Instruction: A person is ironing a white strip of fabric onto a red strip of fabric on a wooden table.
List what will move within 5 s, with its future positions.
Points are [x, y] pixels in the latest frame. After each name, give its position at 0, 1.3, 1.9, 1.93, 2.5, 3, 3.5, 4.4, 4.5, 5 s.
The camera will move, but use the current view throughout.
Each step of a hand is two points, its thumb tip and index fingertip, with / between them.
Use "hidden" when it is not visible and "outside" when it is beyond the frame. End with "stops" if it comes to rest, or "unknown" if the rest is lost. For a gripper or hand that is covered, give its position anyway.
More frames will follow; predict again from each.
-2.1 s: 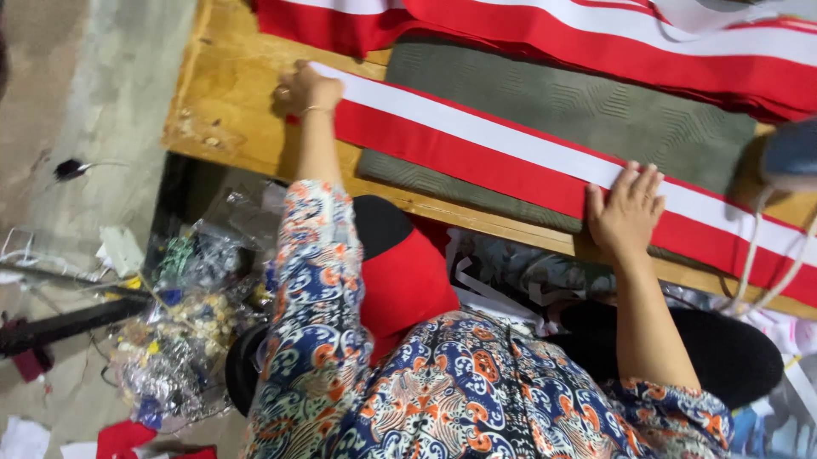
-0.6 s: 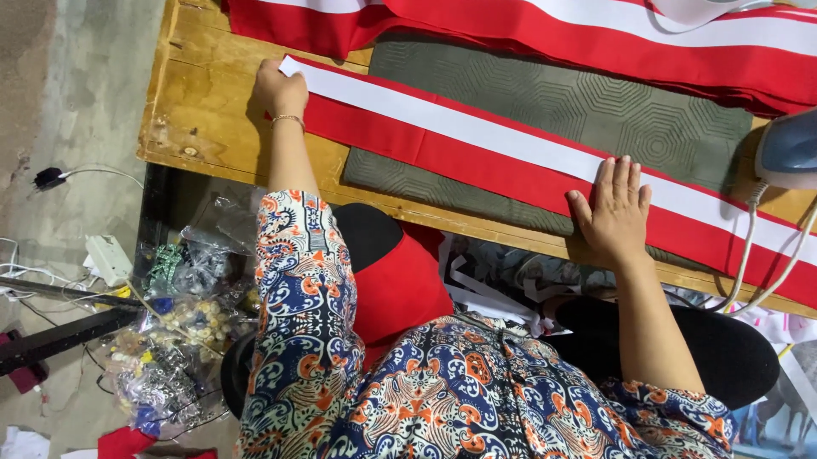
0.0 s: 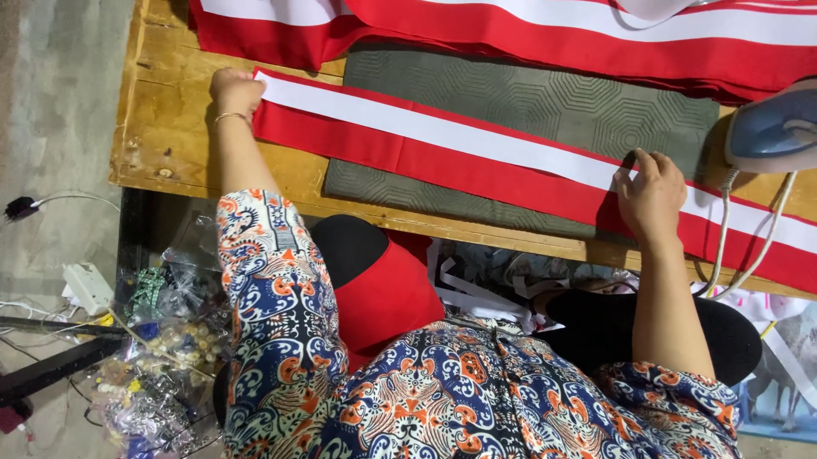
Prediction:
white fabric strip: [574, 164] [567, 156] [566, 156] [566, 155] [560, 155] [554, 151] [550, 149] [565, 153] [565, 151] [552, 152]
left hand: [259, 86]/[255, 78] [269, 65]/[273, 65] [269, 78]/[257, 51] [269, 77]/[256, 51] [265, 71]/[250, 57] [265, 65]/[246, 58] [259, 61]/[244, 61] [255, 47]/[245, 44] [301, 50]/[287, 42] [480, 137]/[432, 102]
right hand: [622, 172]/[638, 150] [597, 172]/[640, 143] [595, 168]/[644, 141] [594, 168]/[644, 141] [568, 175]/[608, 137] [521, 187]/[561, 147] [517, 186]/[559, 144] [515, 183]/[558, 142] [513, 181]/[557, 141] [631, 149]/[697, 137]

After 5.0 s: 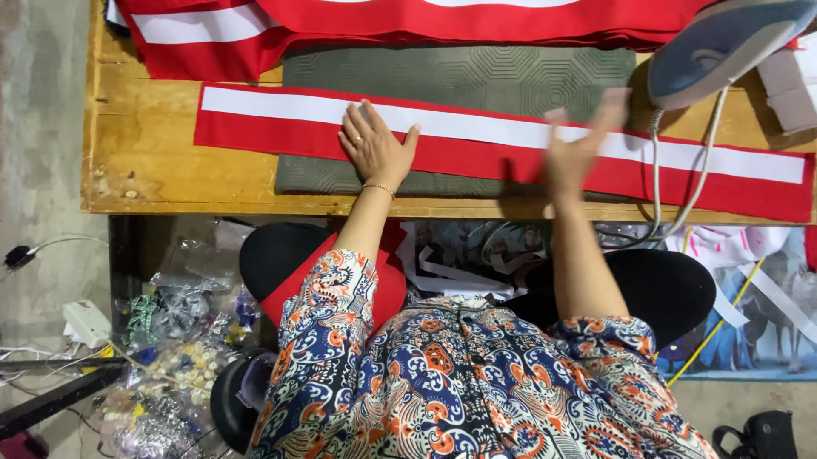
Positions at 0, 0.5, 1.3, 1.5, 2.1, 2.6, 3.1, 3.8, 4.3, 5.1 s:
blue and white electric iron: [721, 51] [728, 18] [544, 140] [494, 131] [588, 142] [451, 111] [449, 120] [581, 141] [469, 115] [624, 151]
left hand: [416, 129]/[364, 102] [413, 131]/[362, 110] [392, 134]/[358, 115] [384, 134]/[357, 114] [382, 125]/[351, 105] [370, 127]/[349, 108] [361, 127]/[344, 111] [347, 119]/[324, 106] stops
right hand: [556, 116]/[610, 95] [684, 48]/[721, 38] [517, 140]/[550, 116] [471, 136]/[495, 110] [563, 143]/[603, 122] [422, 114]/[446, 89] [418, 116]/[438, 96] [552, 146]/[592, 122] [437, 100]/[470, 91] [599, 152]/[637, 132]

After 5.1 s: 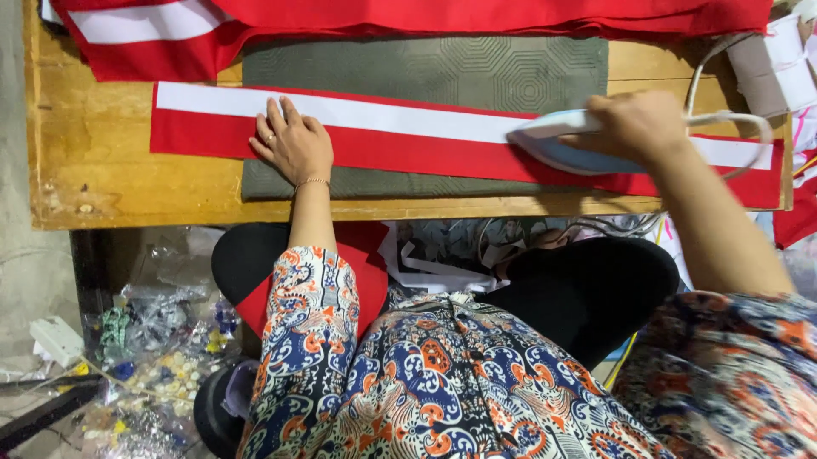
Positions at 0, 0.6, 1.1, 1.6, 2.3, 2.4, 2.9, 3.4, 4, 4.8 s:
blue and white electric iron: [587, 140] [450, 120] [449, 119] [374, 114] [352, 103] [345, 100] [358, 96] [477, 123] [480, 124] [437, 119]
left hand: [303, 117]/[285, 97] [301, 110]/[283, 93] [300, 117]/[281, 97] [290, 116]/[283, 97] [279, 126]/[276, 107] [280, 129]/[277, 109] [281, 122]/[278, 106] [298, 109]/[276, 102] [291, 114]/[275, 101] [287, 116]/[275, 105]
right hand: [563, 142]/[600, 120] [416, 114]/[444, 94] [415, 124]/[448, 94] [337, 117]/[362, 89] [311, 97]/[345, 77] [303, 92]/[334, 72] [315, 92]/[344, 67] [443, 124]/[479, 99] [447, 124]/[484, 98] [400, 116]/[433, 90]

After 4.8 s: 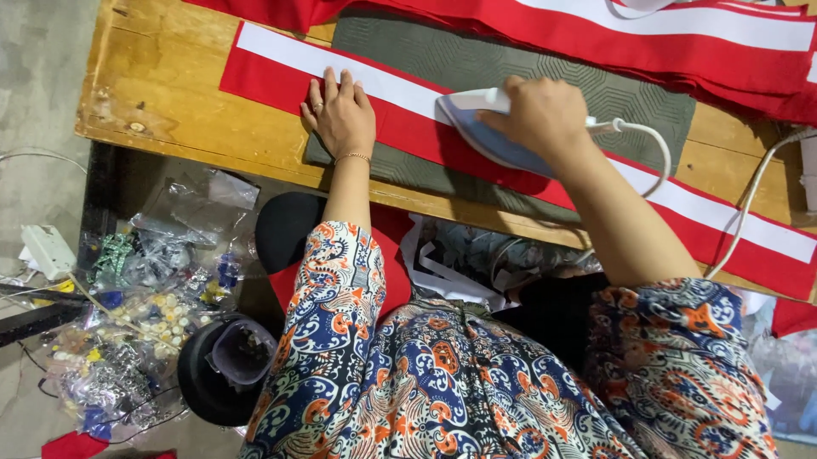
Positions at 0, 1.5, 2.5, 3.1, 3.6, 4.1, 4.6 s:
blue and white electric iron: [511, 129] [573, 150] [515, 140] [583, 161] [445, 112] [608, 177] [492, 134]
left hand: [357, 86]/[348, 72] [371, 84]/[351, 84] [370, 81]/[348, 77] [368, 85]/[341, 76] [344, 88]/[326, 67] [359, 90]/[340, 79] [356, 96]/[344, 82]
right hand: [475, 116]/[514, 100] [544, 144]/[585, 125] [484, 127]/[520, 117] [550, 150]/[594, 141] [406, 102]/[437, 84] [576, 169]/[618, 157] [457, 125]/[495, 108]

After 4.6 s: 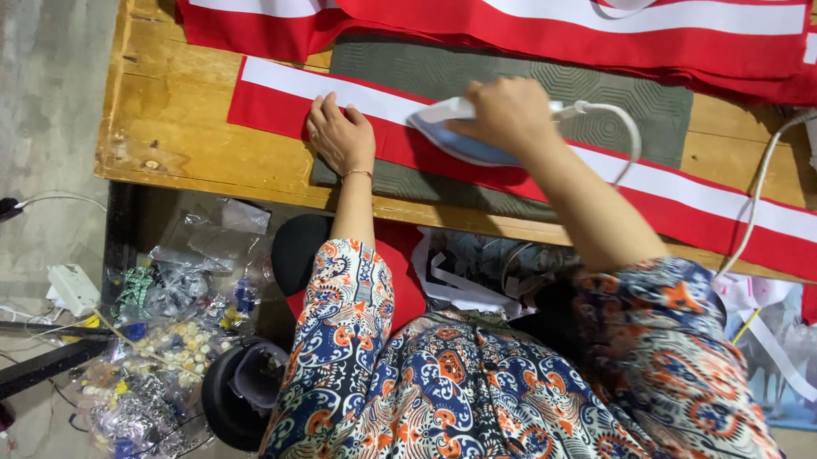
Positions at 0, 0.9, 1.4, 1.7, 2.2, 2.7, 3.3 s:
blue and white electric iron: [480, 130] [419, 111] [414, 91] [457, 122] [613, 160] [438, 119] [510, 145]
left hand: [346, 107]/[335, 95] [328, 105]/[323, 91] [333, 112]/[328, 92] [347, 102]/[329, 90] [344, 104]/[326, 87] [337, 107]/[324, 87] [337, 107]/[325, 88]
right hand: [445, 125]/[481, 105] [381, 97]/[413, 83] [374, 77]/[407, 60] [421, 113]/[454, 92] [584, 157]/[629, 139] [406, 113]/[438, 92] [476, 138]/[513, 115]

